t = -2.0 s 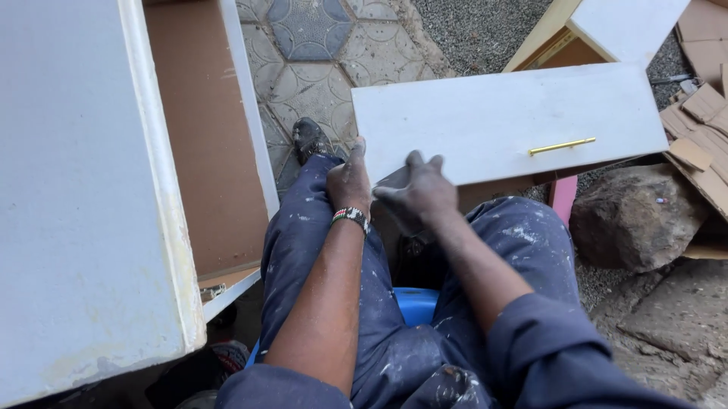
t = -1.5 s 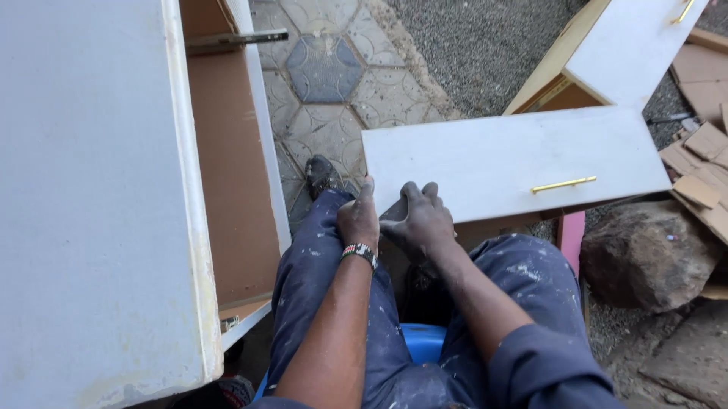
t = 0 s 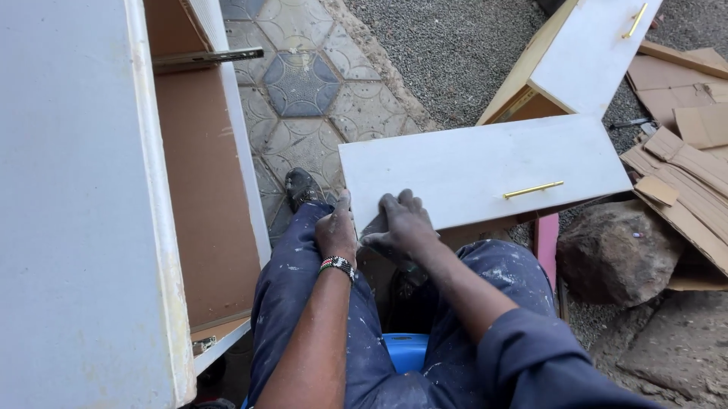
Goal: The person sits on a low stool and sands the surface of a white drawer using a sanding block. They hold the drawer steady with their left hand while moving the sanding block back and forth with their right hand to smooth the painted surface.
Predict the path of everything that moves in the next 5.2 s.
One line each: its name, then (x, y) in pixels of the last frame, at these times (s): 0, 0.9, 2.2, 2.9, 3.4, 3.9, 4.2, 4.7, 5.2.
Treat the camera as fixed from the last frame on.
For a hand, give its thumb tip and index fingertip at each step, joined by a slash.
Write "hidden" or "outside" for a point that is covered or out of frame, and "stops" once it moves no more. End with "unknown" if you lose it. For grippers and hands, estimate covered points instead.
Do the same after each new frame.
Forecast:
dark grey sanding block: (384, 231) (393, 228) (417, 226) (421, 227) (413, 230) (407, 229) (425, 238) (410, 247) (413, 239)
left hand: (349, 193)/(354, 212) (350, 195)/(355, 213) (350, 188)/(356, 211) (348, 192)/(355, 213) (346, 195)/(351, 214) (351, 194)/(360, 213) (372, 207)/(366, 215) (378, 222)/(366, 221) (381, 230)/(369, 228)
right hand: (367, 240)/(382, 211) (374, 237)/(393, 209) (397, 231)/(420, 207) (404, 229)/(434, 198) (397, 232)/(423, 206) (388, 231)/(416, 211) (418, 234)/(433, 213) (412, 232)/(416, 210) (413, 229)/(414, 212)

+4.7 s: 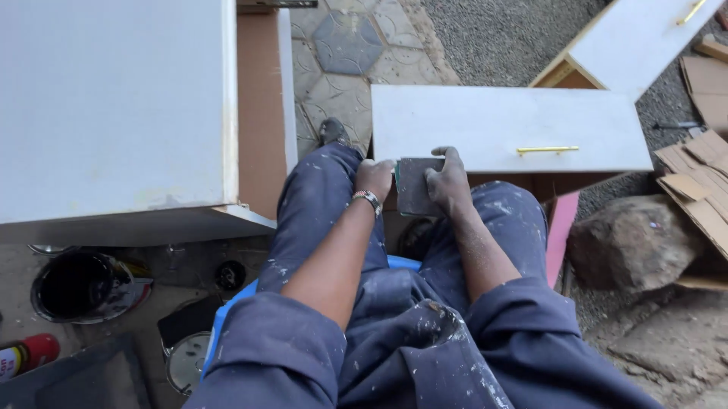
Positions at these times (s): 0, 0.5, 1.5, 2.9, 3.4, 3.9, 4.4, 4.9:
dark grey sanding block: (421, 186) (425, 179) (421, 163) (380, 136) (362, 145) (363, 155) (368, 151) (370, 144)
left hand: (396, 162)/(386, 164) (398, 169)/(388, 170) (378, 171)/(370, 172) (375, 158)/(368, 143) (368, 159)/(366, 160) (366, 170)/(366, 170) (371, 171)/(373, 169) (374, 162)/(377, 162)
right hand: (425, 172)/(432, 154) (426, 168)/(430, 155) (439, 158)/(440, 153) (419, 144)/(430, 143) (398, 185)/(418, 161) (396, 189)/(417, 161) stops

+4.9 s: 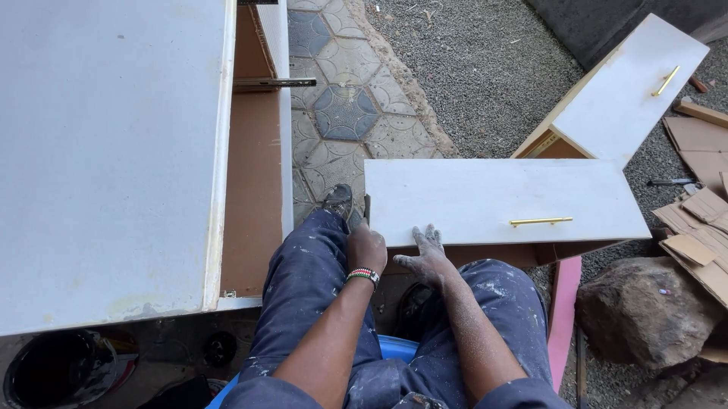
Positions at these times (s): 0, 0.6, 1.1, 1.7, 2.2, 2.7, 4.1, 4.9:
dark grey sanding block: (366, 211) (368, 208) (365, 219) (375, 208) (391, 205) (432, 221) (421, 235) (508, 149)
left hand: (370, 229)/(373, 228) (368, 230)/(371, 226) (369, 238)/(370, 231) (373, 227)/(372, 213) (389, 222)/(384, 207) (385, 249)/(377, 232) (389, 229)/(379, 216) (382, 228)/(372, 214)
right hand: (394, 259)/(413, 228) (395, 259)/(414, 229) (395, 261)/(415, 229) (400, 236)/(407, 202) (431, 177)/(477, 162) (432, 219)/(430, 223) (428, 225)/(452, 197) (459, 166)/(522, 120)

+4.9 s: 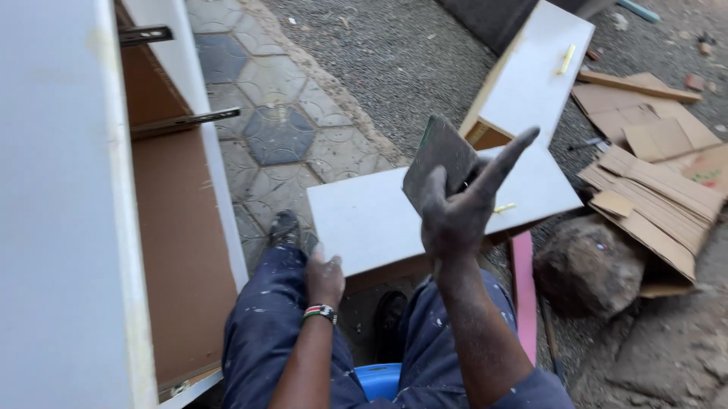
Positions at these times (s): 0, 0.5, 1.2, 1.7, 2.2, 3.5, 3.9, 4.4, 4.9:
dark grey sanding block: (438, 166) (368, 242) (372, 255) (375, 221) (389, 178) (322, 231) (310, 209) (319, 256) (393, 257)
left hand: (337, 253)/(324, 240) (330, 247)/(318, 240) (337, 250)/(326, 247) (334, 237)/(320, 228) (332, 246)/(327, 253) (326, 256)/(309, 232) (318, 216)/(322, 224) (325, 277)/(319, 265) (327, 246)/(308, 245)
right hand: (395, 191)/(445, 136) (368, 236)/(374, 220) (361, 243)/(364, 227) (375, 210)/(395, 168) (386, 172)/(436, 134) (365, 217)/(376, 206) (360, 236)/(380, 210) (351, 231)/(371, 206) (392, 244)/(395, 238)

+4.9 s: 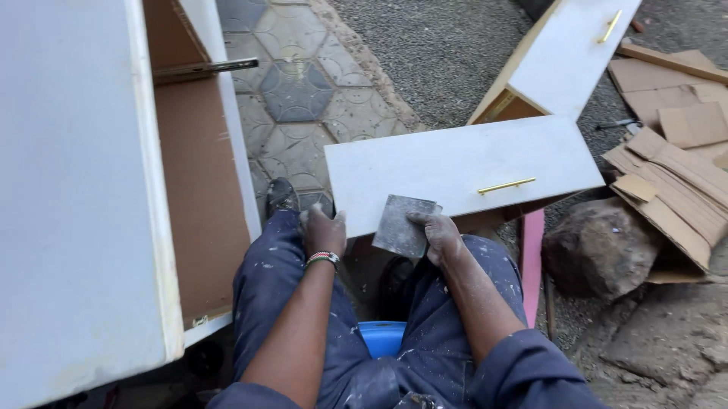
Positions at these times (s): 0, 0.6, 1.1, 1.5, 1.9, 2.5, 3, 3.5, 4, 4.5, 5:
white drawer with gold handle: (462, 174) (448, 180) (410, 159) (401, 151) (386, 141) (394, 138) (397, 142) (405, 137) (405, 137) (407, 135) (402, 138)
dark grey sanding block: (405, 225) (444, 201) (405, 181) (396, 176) (445, 165) (421, 180) (415, 196) (432, 181) (406, 208) (444, 192) (383, 244)
left hand: (340, 208)/(321, 206) (347, 220)/(339, 234) (297, 200)/(311, 226) (317, 197)/(295, 216) (315, 202)/(286, 217) (308, 198)/(297, 215) (309, 196)/(297, 210) (307, 192)/(312, 202) (308, 199)/(313, 206) (306, 194)/(313, 205) (304, 193)/(313, 206)
right hand: (406, 212)/(409, 207) (445, 219)/(446, 199) (406, 165)/(409, 170) (398, 163)/(402, 169) (438, 157)/(438, 149) (409, 199)/(383, 178) (409, 214)/(385, 184) (401, 198)/(386, 179) (403, 227)/(384, 197) (433, 209)/(424, 201) (386, 279)/(345, 255)

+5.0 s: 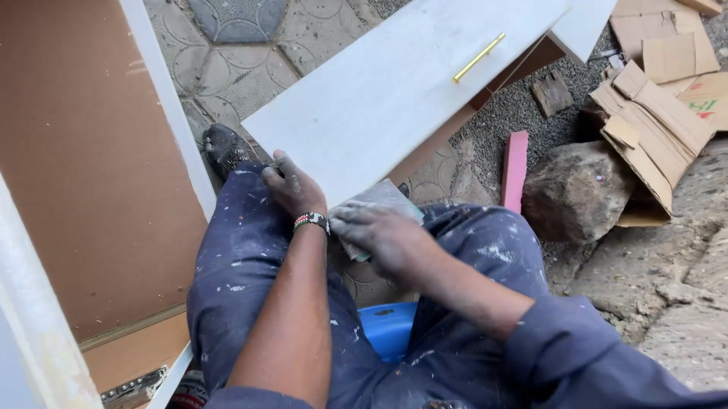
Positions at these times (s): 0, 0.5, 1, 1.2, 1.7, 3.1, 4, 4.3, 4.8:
white drawer with gold handle: (409, 77) (408, 86) (408, 85) (407, 84) (412, 92) (423, 107) (420, 107) (422, 104) (428, 106)
dark grey sanding block: (379, 212) (432, 167) (431, 169) (433, 168) (429, 164) (421, 174) (398, 196) (388, 200) (427, 157)
left hand: (275, 153)/(286, 167) (283, 149)/(283, 165) (284, 142)/(279, 163) (283, 142)/(278, 162) (263, 156)/(289, 160) (292, 179)/(305, 176) (298, 172)/(311, 169) (298, 173)/(306, 170) (299, 179)/(314, 176)
right hand: (384, 253)/(335, 228) (421, 150)/(443, 124) (398, 152)/(441, 132) (396, 150)/(441, 128) (395, 155)/(438, 122) (401, 161)/(424, 130) (382, 182)/(398, 159) (368, 184)/(394, 151) (400, 141)/(433, 118)

